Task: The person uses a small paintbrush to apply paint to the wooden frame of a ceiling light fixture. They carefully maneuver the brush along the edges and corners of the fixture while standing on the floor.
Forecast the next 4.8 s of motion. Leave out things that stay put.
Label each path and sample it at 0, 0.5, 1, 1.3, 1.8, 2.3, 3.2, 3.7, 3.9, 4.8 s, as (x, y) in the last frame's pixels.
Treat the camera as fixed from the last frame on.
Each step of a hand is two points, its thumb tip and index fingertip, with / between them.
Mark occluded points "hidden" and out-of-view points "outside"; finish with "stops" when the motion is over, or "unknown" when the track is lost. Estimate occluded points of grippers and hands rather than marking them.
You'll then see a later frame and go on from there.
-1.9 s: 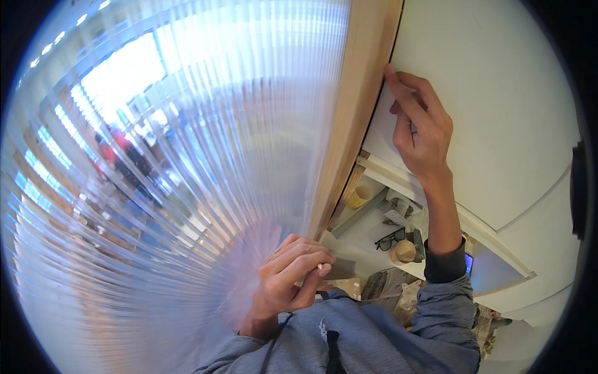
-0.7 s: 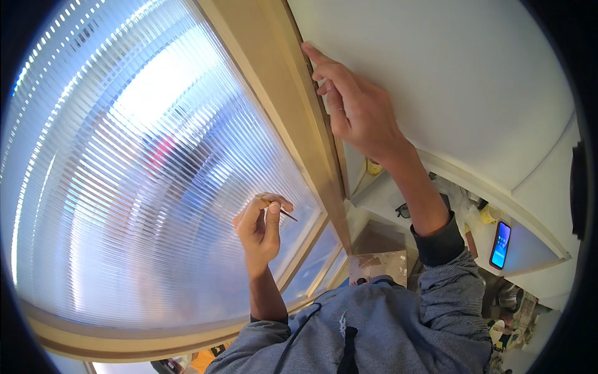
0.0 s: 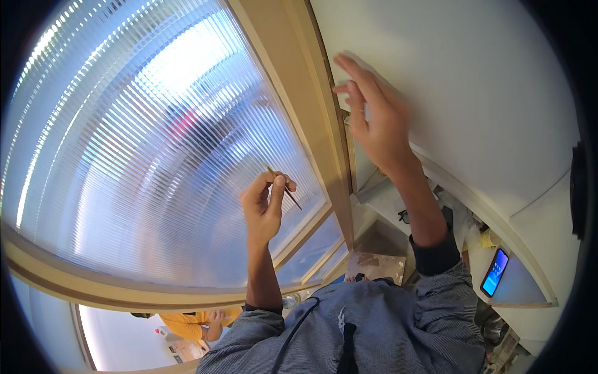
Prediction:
small thin paintbrush: (284, 188) (327, 223) (420, 242) (450, 221) (446, 222) (451, 220) (395, 180) (373, 44) (362, 57) (359, 58)
left hand: (281, 177)/(286, 185) (311, 211)/(328, 209) (317, 253)/(318, 251) (195, 295)/(196, 286) (140, 299)/(122, 315) (131, 303)/(133, 296) (139, 305)/(141, 297) unknown
right hand: (343, 88)/(338, 73) (348, 218)/(349, 202) (407, 234)/(407, 228) (443, 222)/(444, 221) (436, 224)/(438, 222) (446, 219)/(445, 220) (394, 176)/(389, 167) (358, 41)/(344, 30) (349, 54)/(337, 44) (344, 56)/(336, 47)

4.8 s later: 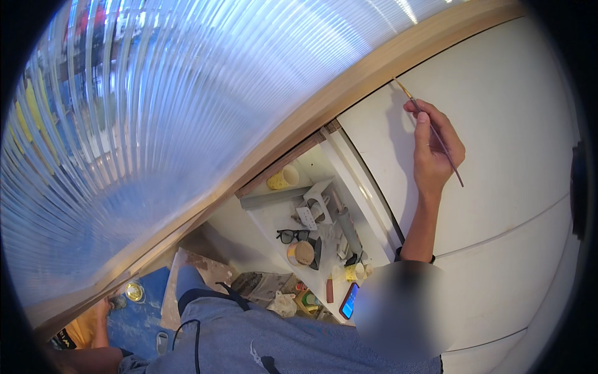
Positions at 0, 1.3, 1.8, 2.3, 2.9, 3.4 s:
small thin paintbrush: (429, 125) (418, 128) (414, 133) (420, 127) (427, 126) (429, 131)
left hand: (109, 304)/(102, 299) (115, 299)/(114, 291) (111, 296)/(116, 295) (107, 298)/(111, 293) (101, 295)/(110, 294) (114, 296)/(118, 296)
right hand: (420, 113)/(418, 102) (406, 118)/(404, 106) (401, 121)/(398, 111) (407, 116)/(404, 104) (417, 111)/(415, 100) (419, 116)/(418, 104)

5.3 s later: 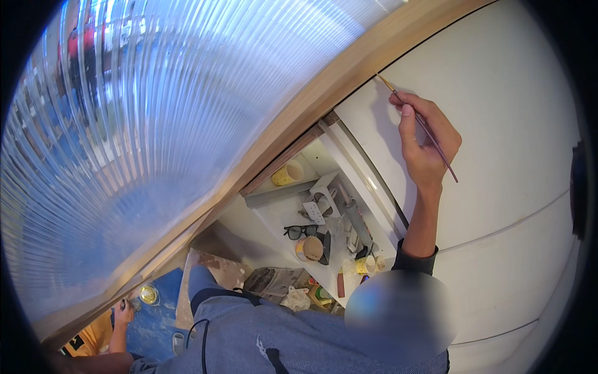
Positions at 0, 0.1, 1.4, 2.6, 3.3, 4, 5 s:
small thin paintbrush: (419, 121) (416, 123) (442, 199) (445, 199) stops
right hand: (403, 109)/(400, 99) (401, 109)/(397, 100) (443, 191)/(447, 174) (443, 196)/(451, 180) stops

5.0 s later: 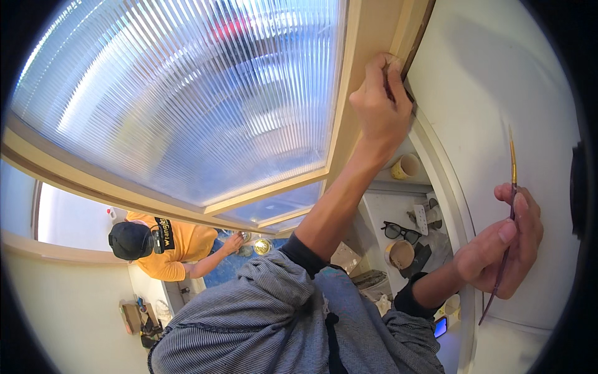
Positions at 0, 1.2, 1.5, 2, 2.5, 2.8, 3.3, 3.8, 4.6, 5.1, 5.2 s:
left hand: (393, 63)/(391, 65) (397, 58)/(397, 57) (398, 57)/(397, 54) (395, 61)/(392, 58) (398, 62)/(393, 59) (398, 60)/(391, 53) (399, 58)/(391, 53) (396, 53)/(397, 61) (406, 82)/(399, 81) (394, 62)/(392, 60) (395, 62)/(394, 61)

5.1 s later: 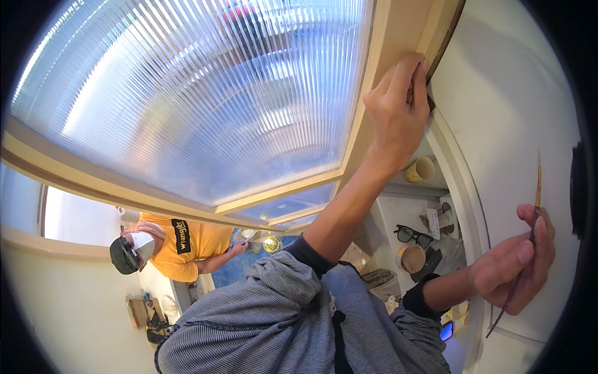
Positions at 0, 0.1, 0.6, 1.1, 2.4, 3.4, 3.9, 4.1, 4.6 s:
small thin paintbrush: (531, 241) (532, 242) (531, 242) (532, 242) (525, 242) (524, 234) (524, 235) (523, 244) (516, 243)
left hand: (420, 66)/(418, 63) (421, 65)/(420, 64) (418, 68)/(414, 65) (424, 74)/(424, 72) (424, 69)/(420, 71) (373, 167)/(370, 136) (424, 103)/(421, 78) (423, 104)/(420, 93) (414, 93)/(412, 85)
right hand: (529, 249)/(548, 220) (531, 250)/(548, 222) (530, 247)/(548, 218) (530, 247)/(547, 215) (525, 242)/(544, 212) (526, 219)/(537, 196) (527, 220)/(538, 198) (529, 231)/(539, 212) (521, 230)/(533, 211)

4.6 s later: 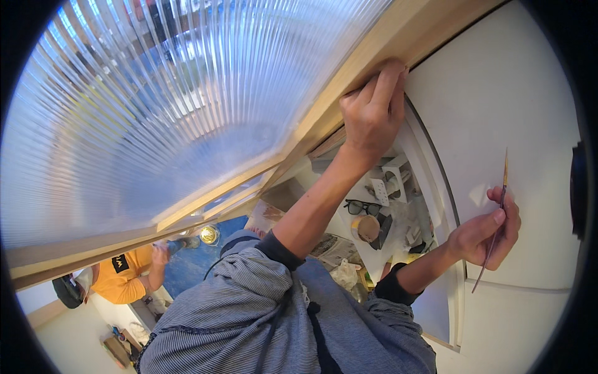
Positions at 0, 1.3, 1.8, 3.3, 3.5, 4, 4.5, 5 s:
left hand: (395, 74)/(398, 67) (387, 66)/(385, 58) (387, 67)/(383, 62) (387, 69)/(384, 62) (393, 69)/(387, 57) (382, 73)/(384, 70) (367, 143)/(369, 126) (379, 114)/(391, 67)
right hand: (503, 211)/(511, 196) (504, 220)/(517, 200) (507, 220)/(518, 201) (507, 235)/(520, 213) (506, 235)/(519, 211) (506, 227)/(518, 206) (508, 223)/(519, 204) (510, 212)/(519, 197)

